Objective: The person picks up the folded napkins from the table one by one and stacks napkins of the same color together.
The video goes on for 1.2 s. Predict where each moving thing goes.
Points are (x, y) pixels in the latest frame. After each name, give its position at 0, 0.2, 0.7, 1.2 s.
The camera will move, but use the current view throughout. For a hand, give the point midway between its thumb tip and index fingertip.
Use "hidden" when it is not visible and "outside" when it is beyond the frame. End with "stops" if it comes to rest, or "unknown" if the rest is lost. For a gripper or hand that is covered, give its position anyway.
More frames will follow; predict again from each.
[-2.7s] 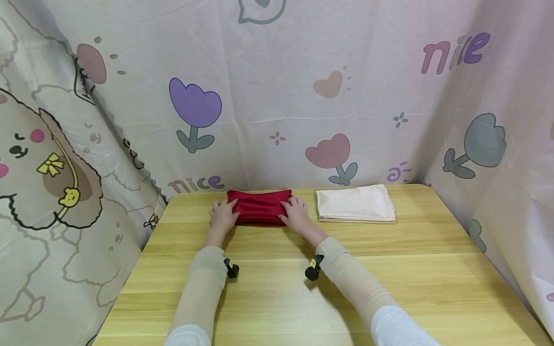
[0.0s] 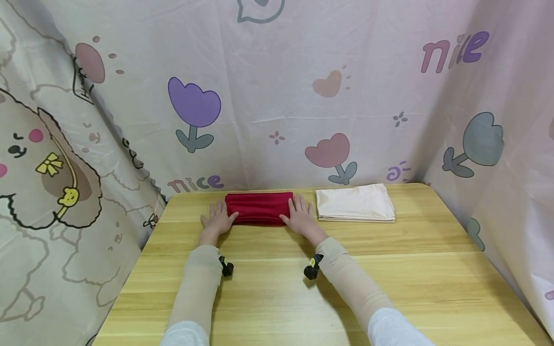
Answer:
right hand: (279, 207) (280, 208) (284, 209) (290, 210)

